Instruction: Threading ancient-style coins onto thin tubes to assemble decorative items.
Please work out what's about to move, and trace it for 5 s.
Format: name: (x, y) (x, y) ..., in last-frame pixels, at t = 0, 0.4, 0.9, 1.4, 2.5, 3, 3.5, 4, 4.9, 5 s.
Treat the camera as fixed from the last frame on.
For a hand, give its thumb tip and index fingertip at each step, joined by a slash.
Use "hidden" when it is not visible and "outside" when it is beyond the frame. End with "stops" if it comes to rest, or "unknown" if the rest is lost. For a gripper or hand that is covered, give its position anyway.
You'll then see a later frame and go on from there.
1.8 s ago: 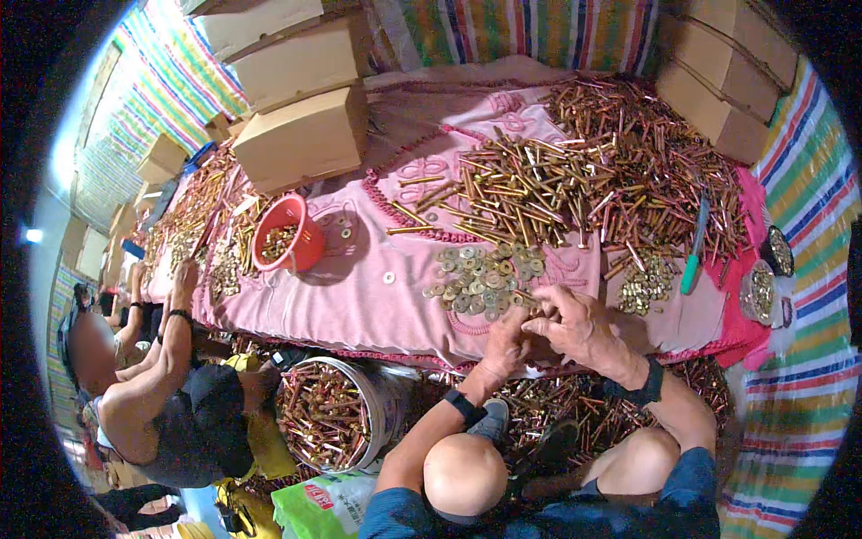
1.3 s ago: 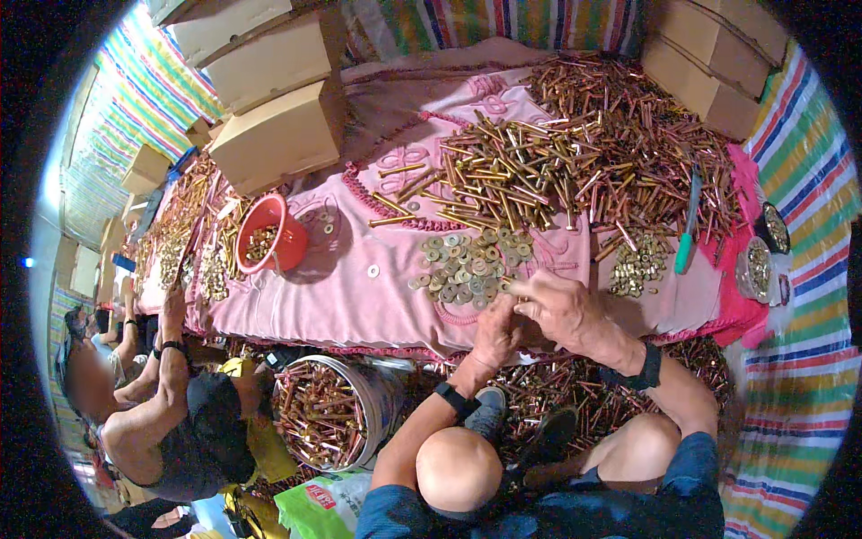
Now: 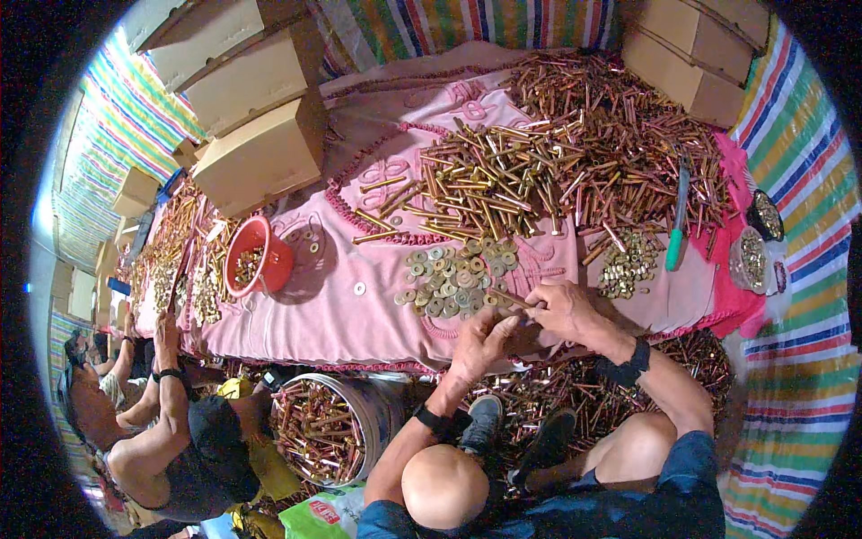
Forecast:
long brass bolt: (509, 298) (489, 315) (489, 308) (495, 310) (500, 306) (506, 299) (505, 300) (504, 298) (495, 298) (496, 297)
round metal washer: hidden hidden (520, 290) (497, 300) (498, 312) (504, 306) (504, 307) (503, 305) hidden hidden
copper-colored sleeve tube: (579, 206) (579, 206) (579, 206) (579, 206) (569, 189) (546, 291) (509, 271) (488, 287) (493, 296) (494, 295)
left hand: (515, 321)/(510, 324) (490, 309)/(496, 315) (497, 307)/(489, 308) (504, 314)/(498, 309) (504, 311)/(503, 298) (511, 311)/(505, 297) (509, 311)/(505, 294) (507, 316)/(502, 292) (505, 312)/(494, 293) (505, 312)/(495, 294)
right hand: (528, 314)/(533, 308) (512, 314)/(515, 305) (514, 292)/(518, 288) (497, 292)/(501, 294) (566, 219)/(562, 207) (557, 289)/(557, 281) (521, 280)/(530, 231) (505, 288)/(505, 259) (605, 279)/(604, 272) (604, 279)/(603, 272)

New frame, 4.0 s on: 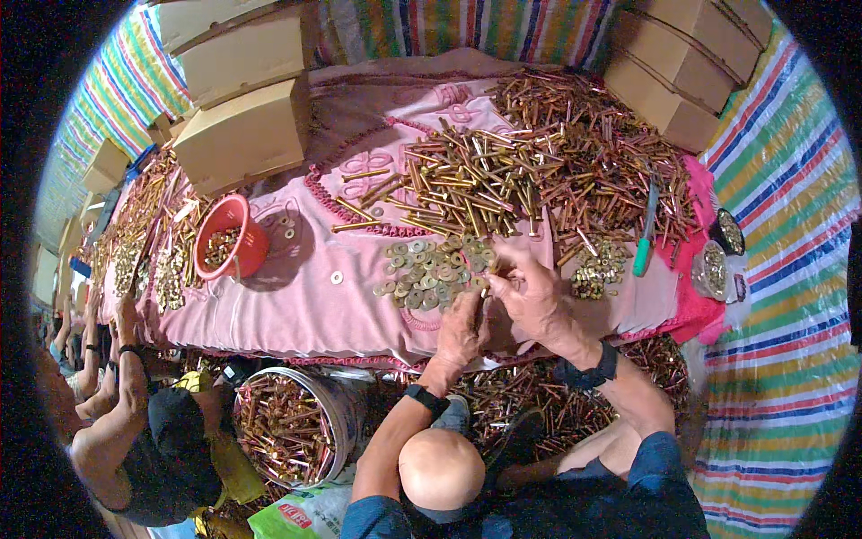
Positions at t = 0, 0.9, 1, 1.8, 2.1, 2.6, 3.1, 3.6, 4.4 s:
copper-colored sleeve tube: (490, 271) (482, 285) stops
right hand: (491, 280)/(494, 251) (579, 279)/(577, 273) (577, 280)/(576, 273) (501, 282)/(493, 270) (495, 290)/(487, 281) (502, 290)/(492, 276) (496, 294)/(491, 283) (495, 294)/(492, 278) (494, 298)/(491, 286)

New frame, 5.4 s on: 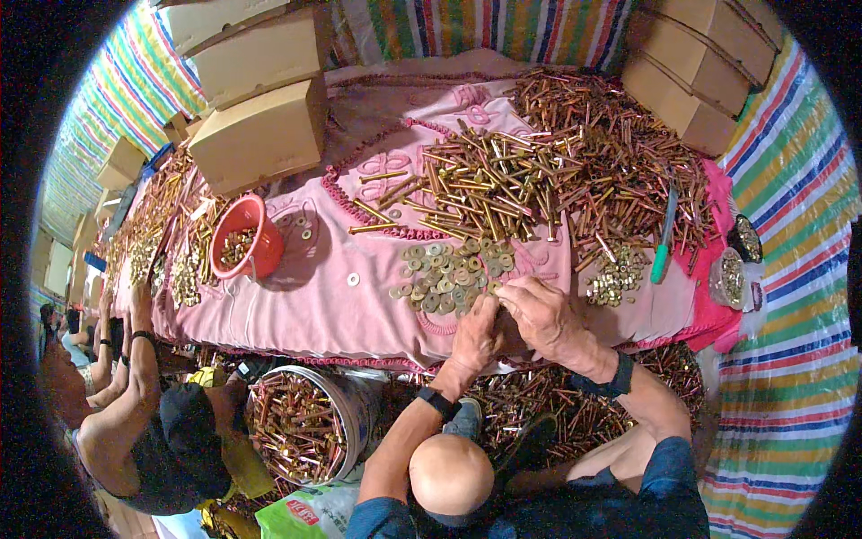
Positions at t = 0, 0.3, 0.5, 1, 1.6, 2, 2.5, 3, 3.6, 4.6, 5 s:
long brass bolt: hidden hidden hidden hidden hidden hidden hidden hidden hidden (500, 223) (497, 300)
left hand: (498, 324)/(497, 306) (501, 320)/(498, 303) (501, 322)/(497, 304) (502, 320)/(498, 303) (499, 321)/(495, 305) (499, 321)/(496, 306) (497, 325)/(494, 306) (499, 324)/(496, 305) (500, 323)/(495, 308) (533, 358)/(532, 320) (509, 330)/(509, 292)
right hand: (510, 302)/(503, 291) (510, 298)/(504, 285) (507, 297)/(509, 284) (512, 297)/(509, 287) (509, 303)/(509, 289) (506, 299)/(509, 291) (502, 303)/(510, 291) (499, 309)/(507, 291) (500, 306)/(510, 292) (495, 229)/(511, 234) (520, 313)/(538, 325)

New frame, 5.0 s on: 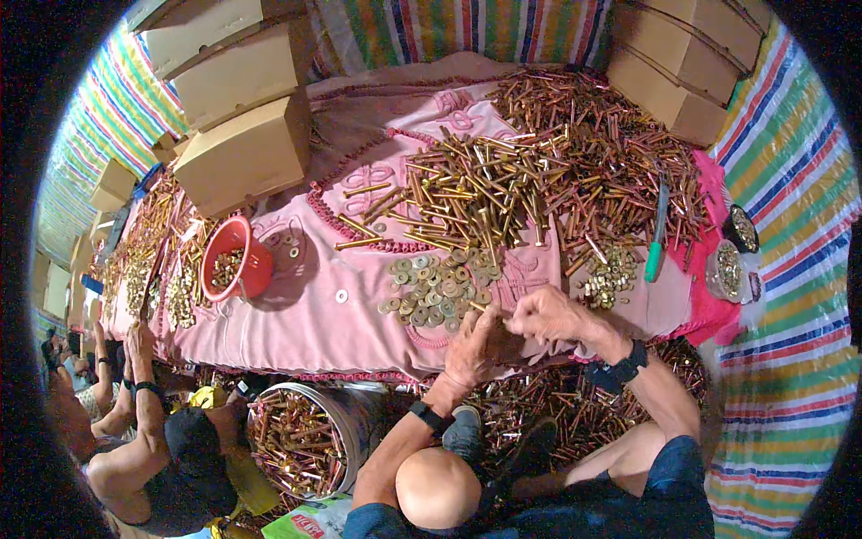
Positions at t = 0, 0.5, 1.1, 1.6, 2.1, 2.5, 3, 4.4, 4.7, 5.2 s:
round metal washer: hidden (493, 274) (498, 295) (487, 307) (483, 320) (478, 322) (484, 320) hidden hidden hidden
copper-colored sleeve tube: (576, 263) (576, 263) (576, 263) (576, 263) (569, 265) (538, 263) (498, 285) (482, 312) (481, 305) (487, 303)
small brass nut: hidden hidden hidden hidden hidden hidden hidden (546, 276) (486, 304) (491, 295)
left hand: (499, 339)/(496, 301) (490, 334)/(487, 316) (495, 334)/(484, 320) (493, 331)/(482, 321) (491, 322)/(480, 299) (489, 322)/(483, 313) (493, 322)/(489, 305) (488, 325)/(481, 312) (494, 334)/(479, 300) (490, 331)/(483, 310)
right hand: (508, 323)/(528, 333) (491, 276)/(493, 264) (500, 296)/(497, 305) (489, 301)/(485, 302) (578, 274)/(572, 263) (544, 257)/(544, 248) (511, 301)/(510, 271) (547, 279)/(547, 274) (496, 309)/(488, 300) (500, 302)/(493, 288)

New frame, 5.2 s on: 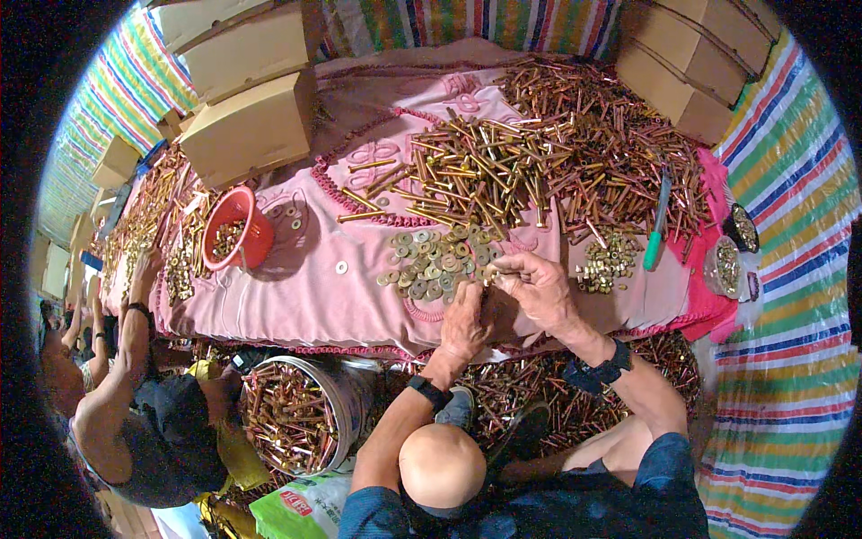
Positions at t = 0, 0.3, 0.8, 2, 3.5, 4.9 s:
right hand: (500, 278)/(494, 264) (498, 277)/(492, 270) (497, 283)/(493, 271) (494, 290)/(496, 273) (488, 292)/(489, 279) (481, 304)/(494, 288)

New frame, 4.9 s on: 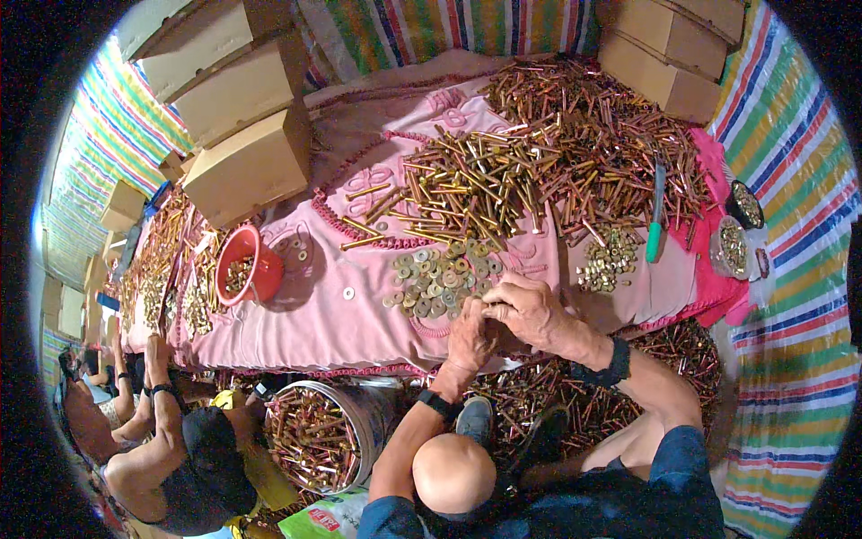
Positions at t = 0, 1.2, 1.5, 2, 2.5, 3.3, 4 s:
round metal washer: hidden hidden hidden (508, 291) (478, 297) (486, 307) hidden
copper-colored sleeve tube: hidden (593, 235) (593, 235) (593, 235) (593, 235) (526, 282) (486, 285)
left hand: (497, 324)/(488, 310) (501, 327)/(495, 297) (492, 320)/(497, 301) (491, 319)/(488, 305) (493, 311)/(487, 303) (495, 309)/(488, 284) (495, 314)/(490, 290)
right hand: (484, 316)/(495, 300) (510, 300)/(514, 297) (503, 286)/(505, 281) (505, 286)/(505, 290) (499, 281)/(499, 281) (540, 275)/(535, 266) (488, 285)/(490, 273)

